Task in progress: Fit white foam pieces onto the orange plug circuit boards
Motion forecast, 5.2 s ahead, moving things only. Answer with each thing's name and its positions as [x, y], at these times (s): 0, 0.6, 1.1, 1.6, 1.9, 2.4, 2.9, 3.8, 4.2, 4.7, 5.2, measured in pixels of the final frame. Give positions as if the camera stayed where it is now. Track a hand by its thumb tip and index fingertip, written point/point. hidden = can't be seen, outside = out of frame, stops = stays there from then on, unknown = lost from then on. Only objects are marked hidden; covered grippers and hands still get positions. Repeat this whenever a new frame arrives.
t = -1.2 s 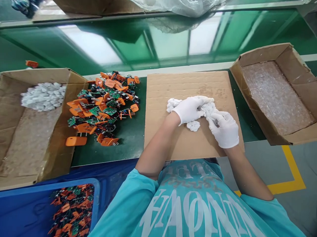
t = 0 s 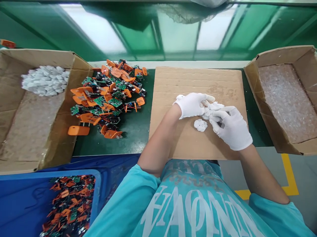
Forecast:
orange plug circuit board: hidden hidden hidden hidden hidden hidden hidden hidden hidden [112, 129] [152, 127]
left hand: [204, 112]/[213, 99] [208, 116]/[215, 100] [205, 113]/[212, 102] [206, 110]/[211, 103] [205, 109]/[209, 102] [199, 106]/[206, 97] [227, 89]/[222, 86] [207, 92]/[206, 93] [141, 99]/[146, 90] [122, 134]/[118, 127] [156, 132]/[151, 123]
right hand: [213, 120]/[214, 116] [228, 120]/[223, 112] [214, 119]/[214, 113] [215, 120]/[214, 115] [215, 120]/[214, 115] [214, 120]/[214, 115] [220, 110]/[226, 98] [242, 122]/[245, 110] [231, 129]/[232, 124] [222, 129]/[217, 128] [213, 136]/[215, 122]

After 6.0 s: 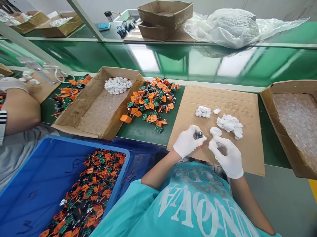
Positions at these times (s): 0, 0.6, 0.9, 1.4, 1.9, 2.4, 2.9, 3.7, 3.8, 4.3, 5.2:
orange plug circuit board: [199, 137] [203, 148] [207, 144] [208, 139] [211, 139] [206, 142] [213, 140] [200, 135] [201, 135] [199, 132] [200, 141]
left hand: [203, 138]/[199, 133] [205, 137]/[206, 138] [206, 135]/[206, 135] [208, 142]/[204, 138] [208, 136]/[205, 131] [208, 128]/[202, 138] [213, 139]/[213, 138] [206, 133]/[206, 143] [208, 135]/[206, 144] [211, 134]/[213, 145] [218, 148]/[208, 148]
right hand: [213, 146]/[214, 139] [210, 142]/[210, 138] [210, 142]/[208, 138] [208, 143]/[211, 140] [211, 141]/[209, 133] [211, 139]/[206, 133] [214, 138]/[215, 129] [209, 136]/[211, 134] [212, 134]/[213, 135] [206, 142]/[206, 133] [209, 147]/[209, 136]

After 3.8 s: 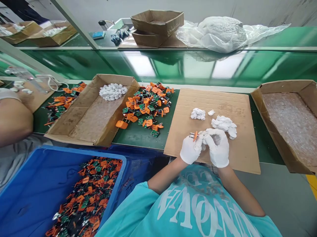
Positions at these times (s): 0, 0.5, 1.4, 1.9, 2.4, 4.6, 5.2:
orange plug circuit board: [196, 136] [196, 134] [195, 143] [191, 134] [194, 137] [184, 134] [182, 138]
white foam piece: [204, 144] [204, 148] hidden [199, 146] hidden hidden [192, 135]
left hand: [203, 136]/[202, 145] [205, 135]/[208, 146] [211, 148]/[203, 149] [197, 133]/[201, 149] [202, 139]/[201, 148] [197, 135]/[197, 150] [205, 137]/[205, 134]
right hand: [206, 135]/[207, 136] [201, 143]/[200, 134] [203, 147]/[202, 137] [201, 145]/[199, 137] [200, 147]/[201, 138] [198, 142]/[196, 136] [202, 139]/[200, 131]

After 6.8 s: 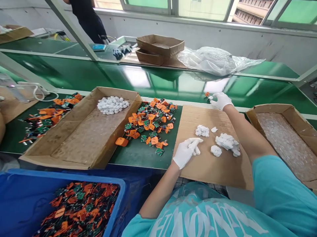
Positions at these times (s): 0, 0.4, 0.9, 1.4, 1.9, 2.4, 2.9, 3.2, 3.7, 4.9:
orange plug circuit board: [209, 96] [196, 107] stops
orange plug circuit board: [159, 149] [159, 149] [159, 149] [159, 149] [165, 144] [178, 140] [190, 147] [197, 146] [214, 155] [215, 163]
white foam piece: [211, 98] [195, 107] stops
left hand: [199, 139]/[202, 141] [201, 144]/[203, 144] [215, 155]/[222, 150] [211, 154]/[219, 148] [173, 144]/[172, 135] [180, 142]/[179, 137] [186, 149]/[196, 143] [197, 148]/[202, 142] [215, 156]/[216, 147] [219, 163]/[217, 160]
right hand: [212, 103]/[214, 98] [213, 133]/[211, 132] [217, 159]/[217, 153] [228, 164]/[227, 161] [228, 165]/[227, 153] [226, 164]/[227, 156] [231, 163]/[226, 159] [228, 167]/[229, 157] [220, 158]/[220, 153] [218, 162]/[218, 155]

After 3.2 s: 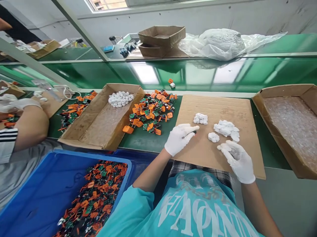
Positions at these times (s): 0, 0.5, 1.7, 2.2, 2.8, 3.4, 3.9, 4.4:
orange plug circuit board: [194, 132] [208, 140] [208, 147] [207, 147] [200, 144] [197, 127] [204, 130] [202, 129]
left hand: [192, 133]/[198, 128] [206, 139]/[211, 131] [208, 144]/[209, 143] [208, 146]/[205, 143] [202, 141]/[200, 146] [202, 133]/[210, 133] [201, 133]/[206, 142] [203, 133]/[203, 145]
right hand: [223, 151]/[225, 142] [212, 141]/[211, 135] [210, 144]/[208, 137] [207, 145]/[209, 142] [209, 144]/[204, 135] [207, 141]/[206, 133] [202, 142]/[203, 138] [205, 142]/[202, 136]

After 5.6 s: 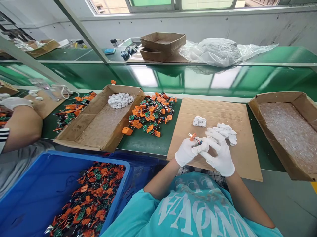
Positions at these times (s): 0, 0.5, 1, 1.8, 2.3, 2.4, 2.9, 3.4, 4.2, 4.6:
orange plug circuit board: [195, 139] [196, 138] [195, 139] [193, 146] [194, 141] [195, 138] [193, 137] [194, 140] [195, 138] [195, 137]
left hand: [209, 145]/[201, 150] [200, 139]/[202, 152] [201, 141]/[200, 152] [206, 146]/[209, 137] [205, 144]/[201, 151] [207, 145]/[201, 151] [198, 141]/[198, 153] [198, 141]/[197, 154] [208, 149]/[200, 156] [197, 140]/[201, 154]
right hand: [202, 149]/[202, 140] [201, 149]/[199, 141] [200, 150]/[198, 141] [206, 148]/[203, 141] [204, 150]/[203, 138] [201, 152]/[199, 139] [200, 150]/[197, 142] [199, 147]/[198, 143] [200, 149]/[195, 142] [198, 150]/[196, 141]

